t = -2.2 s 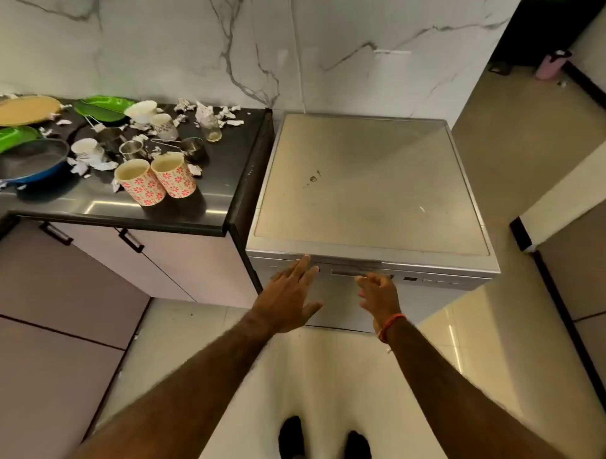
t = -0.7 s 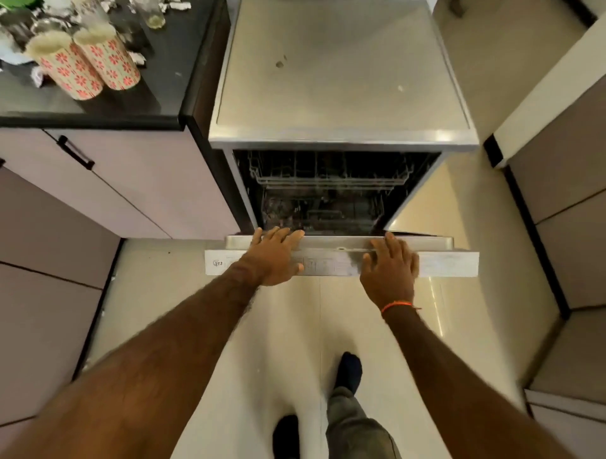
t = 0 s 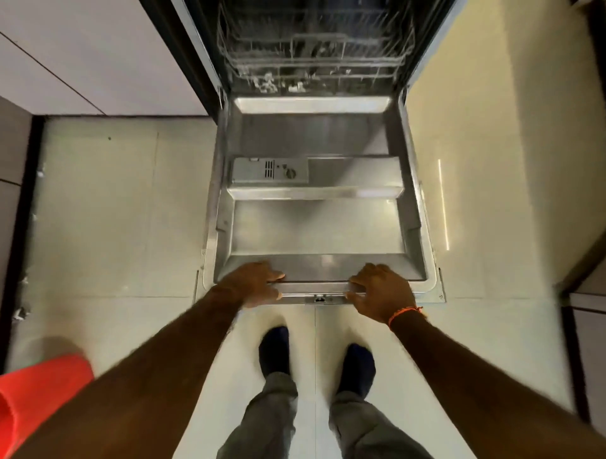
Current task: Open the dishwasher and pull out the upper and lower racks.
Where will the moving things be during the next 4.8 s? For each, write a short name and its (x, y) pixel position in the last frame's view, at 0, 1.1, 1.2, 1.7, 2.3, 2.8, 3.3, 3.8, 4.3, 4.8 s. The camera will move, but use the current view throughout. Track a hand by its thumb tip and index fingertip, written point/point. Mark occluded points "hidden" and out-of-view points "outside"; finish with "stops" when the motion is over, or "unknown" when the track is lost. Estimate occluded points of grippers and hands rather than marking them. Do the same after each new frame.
lower wire dish rack: (315, 45) (315, 45) (315, 45) (317, 20) (316, 87) (316, 160) (312, 186) stops
left hand: (282, 292)/(282, 272) (289, 143)/(281, 110) (287, 115)/(278, 78) (273, 101)/(276, 55) (265, 180)/(285, 151) (258, 278)/(284, 244) (279, 217)/(279, 178) outside outside (230, 68)/(253, 55)
right hand: (348, 295)/(356, 290) (359, 133)/(357, 110) (366, 104)/(363, 71) (360, 84)/(362, 52) (375, 156)/(365, 153) (380, 255)/(369, 247) (369, 207)/(361, 185) outside outside (446, 84)/(415, 68)

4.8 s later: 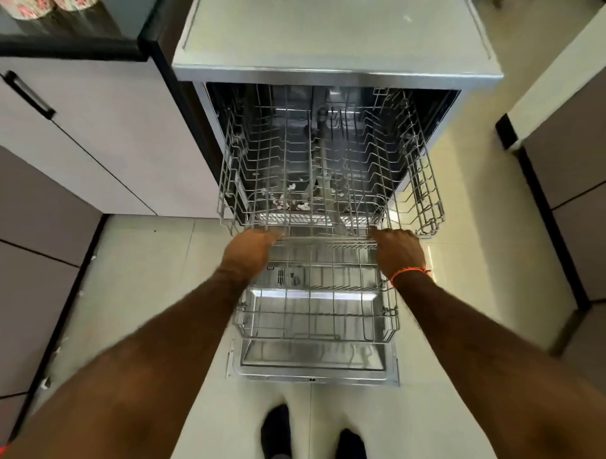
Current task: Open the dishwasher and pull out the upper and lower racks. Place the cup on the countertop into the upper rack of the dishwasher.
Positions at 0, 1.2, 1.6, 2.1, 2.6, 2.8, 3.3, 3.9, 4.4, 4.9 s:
upper wire dish rack: (327, 166) (324, 225) (313, 209) stops
red floral mug: (76, 4) (76, 4) (76, 4) (76, 4) (76, 4) (76, 4) outside outside (183, 149) (237, 249)
left hand: (269, 236)/(281, 227) (239, 344)/(238, 301) (82, 302)/(74, 242) outside outside outside outside outside (136, 105)/(192, 102) (228, 221)/(226, 233)
right hand: (387, 248)/(371, 236) (360, 327)/(347, 298) (184, 281)/(187, 264) outside outside outside outside outside (122, 127)/(190, 152) (208, 224)/(248, 263)

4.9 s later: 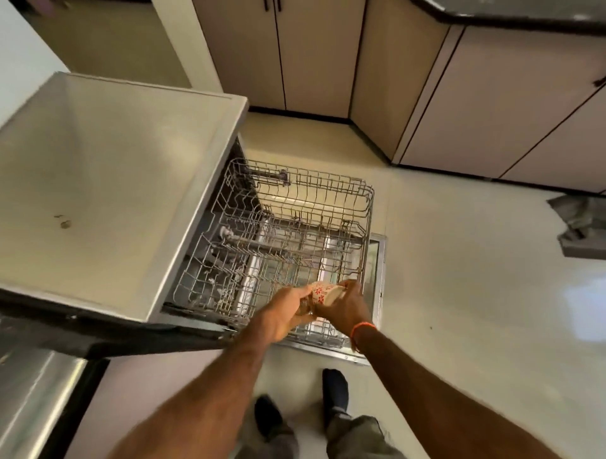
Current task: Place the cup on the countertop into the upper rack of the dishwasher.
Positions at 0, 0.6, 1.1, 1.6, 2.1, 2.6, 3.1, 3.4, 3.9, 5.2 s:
red floral mug: (324, 296) (319, 317) stops
red floral mug: outside outside outside outside outside outside (87, 331) (218, 284) (285, 306) (285, 305)
left hand: (310, 293)/(316, 298) (308, 320)/(312, 300) (288, 302)/(279, 279) (94, 354)/(58, 329) outside outside (46, 374)/(47, 333) (202, 295)/(192, 275) (271, 309)/(276, 293) (198, 302)/(196, 272)
right hand: (309, 309)/(339, 287) (331, 320)/(328, 303) (305, 297)/(303, 280) (155, 323)/(139, 300) outside outside (104, 359)/(112, 307) (215, 313)/(241, 266) (294, 310)/(290, 292) (221, 279)/(213, 267)

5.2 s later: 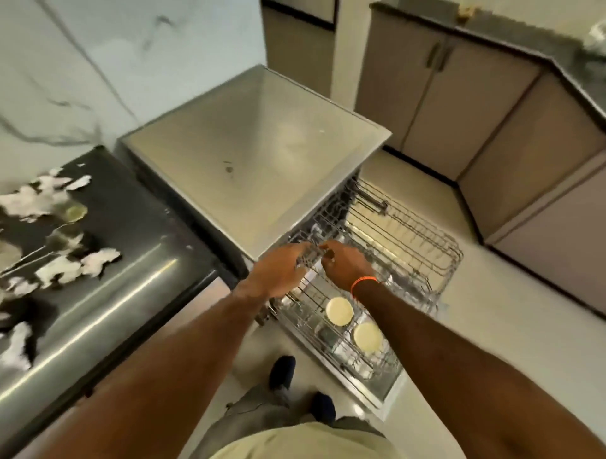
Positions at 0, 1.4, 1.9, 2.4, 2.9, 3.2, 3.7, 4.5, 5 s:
small steel cup: hidden outside (72, 271) (283, 239) (317, 279) (309, 281) (308, 286) (304, 293) (304, 293)
left hand: (305, 266)/(310, 245) outside (55, 278)/(55, 261) (263, 244)/(266, 232) (319, 277)/(317, 268) (308, 277)/(305, 274) (302, 279)/(304, 277) (220, 274)/(217, 253) (57, 271)/(42, 248)
right hand: (324, 260)/(320, 248) (22, 305)/outside (94, 297)/(79, 255) (282, 262)/(287, 224) (316, 283)/(325, 270) (313, 286)/(312, 274) (317, 290)/(318, 277) (247, 252)/(238, 238) (103, 251)/(92, 230)

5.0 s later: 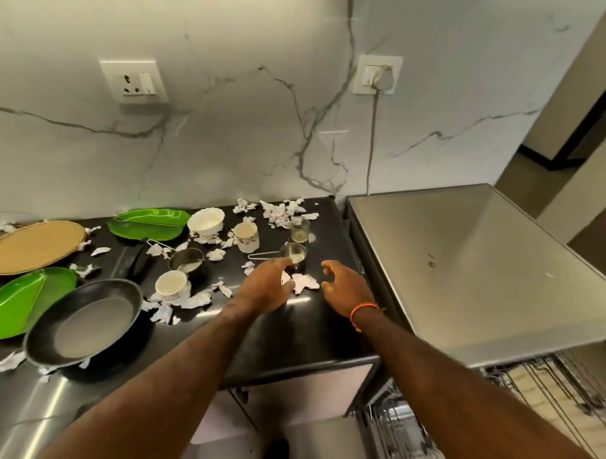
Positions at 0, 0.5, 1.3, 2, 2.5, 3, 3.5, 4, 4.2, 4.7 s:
small clear glass: (300, 231) (300, 230) (341, 238) (596, 420) outside outside outside outside outside outside
left hand: (293, 283)/(291, 259) (284, 236)/(284, 218) (341, 234)/(337, 222) (594, 417)/(601, 400) outside outside outside outside outside (486, 380)/(477, 335)
right hand: (324, 285)/(323, 264) (301, 234)/(309, 223) (333, 248)/(343, 230) (590, 433)/outside outside outside outside outside outside (513, 399)/(511, 367)

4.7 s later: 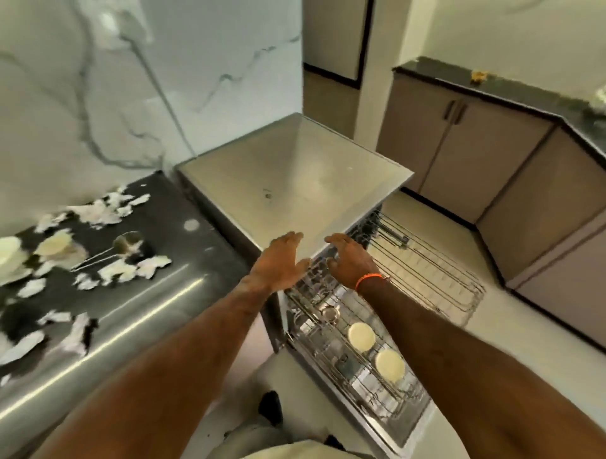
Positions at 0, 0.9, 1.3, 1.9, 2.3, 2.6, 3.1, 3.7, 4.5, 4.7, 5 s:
small white patterned teacup: (62, 250) (62, 250) (58, 246) (107, 200) (256, 203) (351, 220) (396, 278) (376, 310) stops
left hand: (310, 259)/(298, 232) (59, 257)/(34, 238) (65, 258)/(47, 242) (104, 206)/(95, 202) (250, 208)/(239, 202) (336, 225)/(335, 215) (389, 277)/(392, 267) (372, 308)/(374, 302) (378, 290)/(382, 273) (371, 274)/(370, 255) (314, 247)/(310, 218)
right hand: (331, 262)/(327, 242) (86, 243)/(80, 227) (83, 242)/(67, 220) (112, 220)/(118, 192) (249, 217)/(269, 196) (343, 232)/(362, 217) (398, 286)/(405, 278) (382, 314)/(383, 309) (392, 296)/(395, 285) (386, 275)/(390, 258) (336, 242)/(332, 222)

